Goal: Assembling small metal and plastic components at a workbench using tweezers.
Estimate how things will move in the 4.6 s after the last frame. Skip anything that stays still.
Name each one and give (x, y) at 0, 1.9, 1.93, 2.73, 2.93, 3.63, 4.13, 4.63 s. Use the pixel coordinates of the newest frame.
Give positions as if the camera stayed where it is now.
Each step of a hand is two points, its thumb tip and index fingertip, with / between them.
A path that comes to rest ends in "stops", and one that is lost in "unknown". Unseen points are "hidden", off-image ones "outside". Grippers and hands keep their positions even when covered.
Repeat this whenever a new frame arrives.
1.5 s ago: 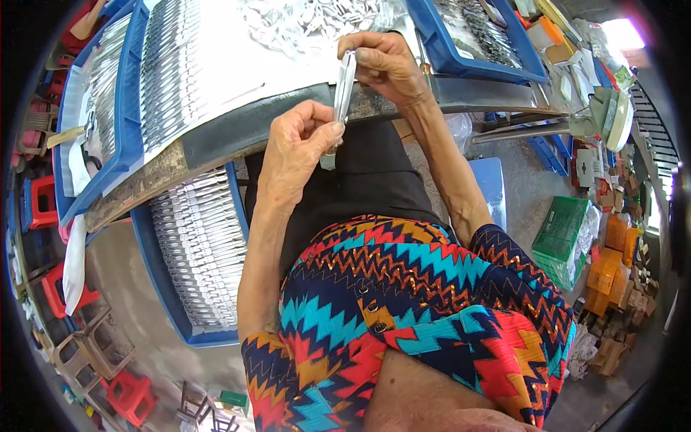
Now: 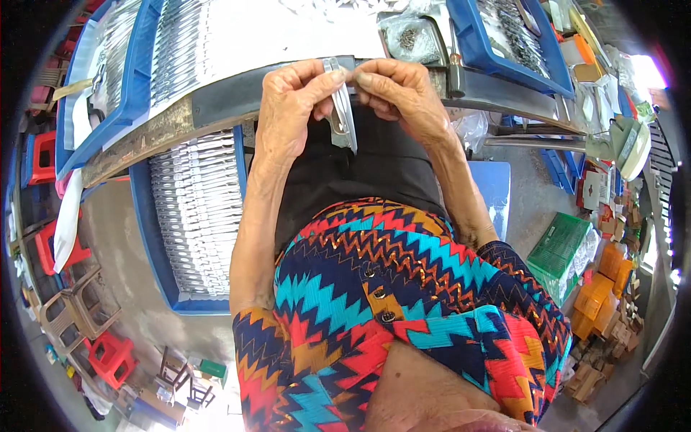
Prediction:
pair of metal compass legs: (341, 104) (349, 97) (350, 97) (362, 103) (287, 133) (310, 109) (343, 78) (371, 83)
left hand: (343, 76)/(343, 83) (345, 97)/(341, 93) (348, 101)/(342, 94) (357, 112)/(350, 109) (358, 123)/(357, 113) (375, 123)/(378, 113) (396, 112)/(405, 100) (410, 106)/(429, 93)
right hand: (362, 79)/(352, 86) (352, 93)/(352, 83) (353, 92)/(353, 83) (379, 100)/(367, 94) (381, 105)/(374, 109) (400, 110)/(396, 118) (425, 106)/(416, 109) (450, 104)/(444, 107)

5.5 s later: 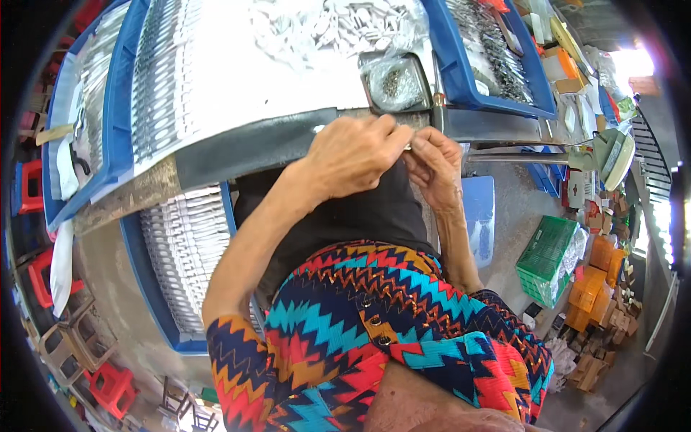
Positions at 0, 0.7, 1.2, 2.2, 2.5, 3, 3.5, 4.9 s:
pair of metal compass legs: (407, 147) (334, 138) (330, 143) (327, 148) (328, 150) (328, 201) (341, 251) (289, 283)
white plastic compass head: hidden hidden hidden (346, 136) (345, 143) (341, 197) (352, 247) (364, 264)
left hand: (380, 150)/(391, 137) (330, 148)/(321, 146) (325, 152)/(323, 141) (326, 156)/(323, 148) (328, 159)/(324, 152) (328, 208)/(327, 197) (344, 254)/(340, 248) (354, 273)/(352, 265)
right hand: (422, 136)/(415, 144) (337, 44)/(321, 39) (341, 47)/(337, 38) (360, 123)/(348, 124) (354, 134)/(347, 132) (349, 204)/(343, 194) (357, 254)/(356, 244) (366, 270)/(360, 260)

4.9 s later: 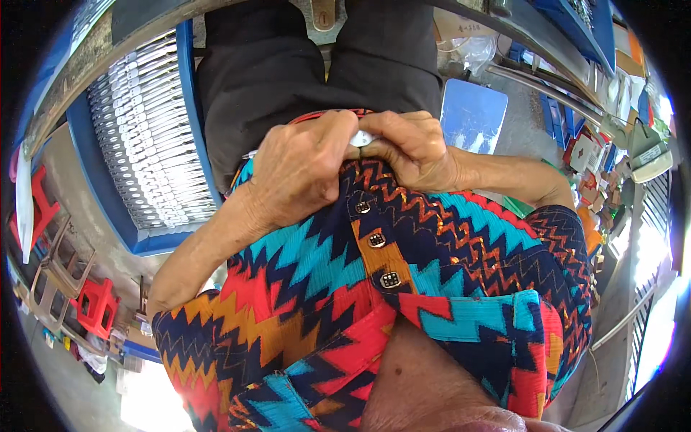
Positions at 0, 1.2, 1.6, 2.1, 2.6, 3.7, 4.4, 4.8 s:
pair of metal compass legs: (248, 156) (248, 150) (247, 144) (351, 87) (328, 24) outside outside outside
white plastic compass head: (362, 138) (365, 134) (364, 126) (368, 83) (357, 15) outside outside outside
left hand: (345, 149)/(346, 135) (346, 142)/(344, 135) (346, 134)/(341, 131) (342, 94)/(342, 86) (347, 29)/(342, 23) outside outside outside
right hand: (364, 148)/(358, 130) (368, 143)/(363, 126) (366, 138)/(363, 120) (374, 87)/(370, 75) outside outside outside outside

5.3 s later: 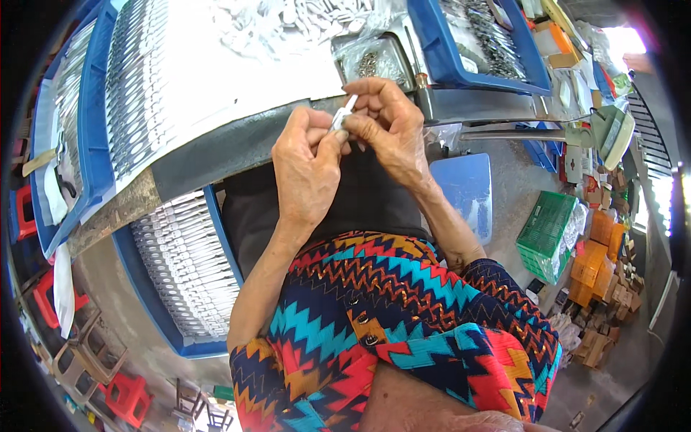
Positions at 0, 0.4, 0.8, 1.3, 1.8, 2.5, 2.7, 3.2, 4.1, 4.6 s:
pair of metal compass legs: (335, 127) (320, 133) (315, 133) (319, 127) (323, 132) (320, 148) (323, 159) (319, 167) hidden hidden
white plastic compass head: (343, 114) (326, 118) (322, 119) (326, 115) (326, 122) (333, 130) (332, 147) (325, 160) hidden hidden
left hand: (338, 133)/(335, 130) (325, 133)/(319, 132) (318, 135)/(313, 134) (328, 129)/(320, 126) (331, 130)/(323, 128) (329, 143)/(325, 143) (328, 159)/(322, 160) (324, 164)/(319, 173) (282, 169)/(277, 161) (217, 137)/(219, 114)
right hand: (345, 118)/(349, 89) (371, 68)/(371, 60) (369, 65)/(372, 61) (354, 95)/(351, 91) (338, 118)/(336, 111) (341, 130)/(340, 111) (342, 137)/(331, 131) (333, 145)/(322, 151) (300, 172)/(275, 162) (247, 132)/(231, 127)

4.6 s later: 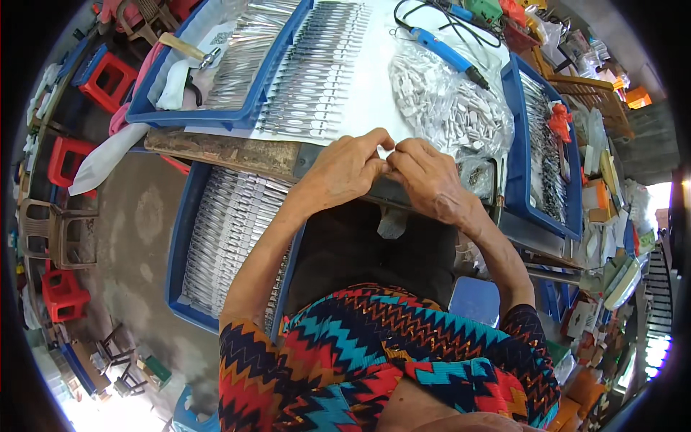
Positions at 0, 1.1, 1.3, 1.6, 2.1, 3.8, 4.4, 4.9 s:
left hand: (379, 163)/(387, 150) (373, 150)/(377, 137) (373, 149)/(376, 137) unknown
right hand: (398, 174)/(397, 164) (341, 71)/(345, 63) (342, 70)/(345, 61) (341, 67)/(347, 58) (341, 67)/(348, 59) (387, 258)/(388, 263) (534, 159)/(533, 157) (516, 146)/(520, 144)

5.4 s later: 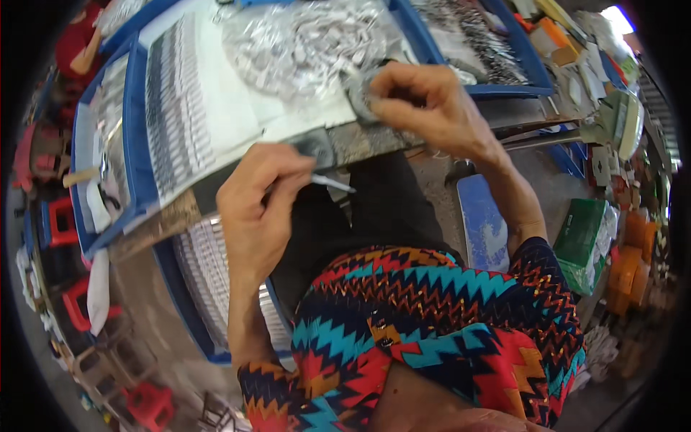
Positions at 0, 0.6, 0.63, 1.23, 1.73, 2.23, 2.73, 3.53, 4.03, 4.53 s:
pointed metal compass leg: (327, 181) (321, 204) (321, 205) (330, 213) (330, 215) (332, 228) (323, 183) (279, 206) (287, 198) (351, 183)
metal compass leg with lead holder: hidden (337, 192) (336, 192) (335, 207) (335, 211) (338, 226) (328, 177) (282, 203) (291, 196) (352, 178)
white plastic compass head: hidden hidden hidden hidden hidden hidden hidden hidden (329, 78) (328, 125)
left hand: (299, 175)/(303, 162) (309, 178)/(305, 173) (309, 177)/(306, 173) (317, 178)/(317, 181) (319, 182)/(318, 183) (332, 193)/(331, 195) (336, 175)/(332, 174) (337, 191)/(336, 183) (346, 199)/(350, 186) (343, 197)/(339, 191)
right hand: (376, 109)/(378, 107) (331, 195)/(326, 182) (331, 195)/(324, 177) (328, 202)/(316, 166) (326, 199)/(313, 170) (335, 187)/(326, 185) (339, 168)/(334, 166) (316, 81)/(311, 72) (331, 83)/(331, 71) (337, 133)/(334, 126)

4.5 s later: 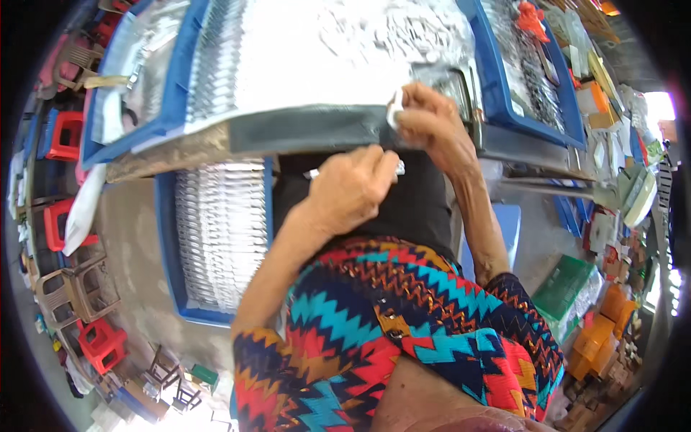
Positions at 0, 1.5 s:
pointed metal compass leg: (397, 170) (373, 175)
metal compass leg with lead holder: (399, 165) (373, 170)
white plastic compass head: (395, 109) (391, 136)
left hand: (385, 180)/(385, 173) (371, 180)/(367, 171)

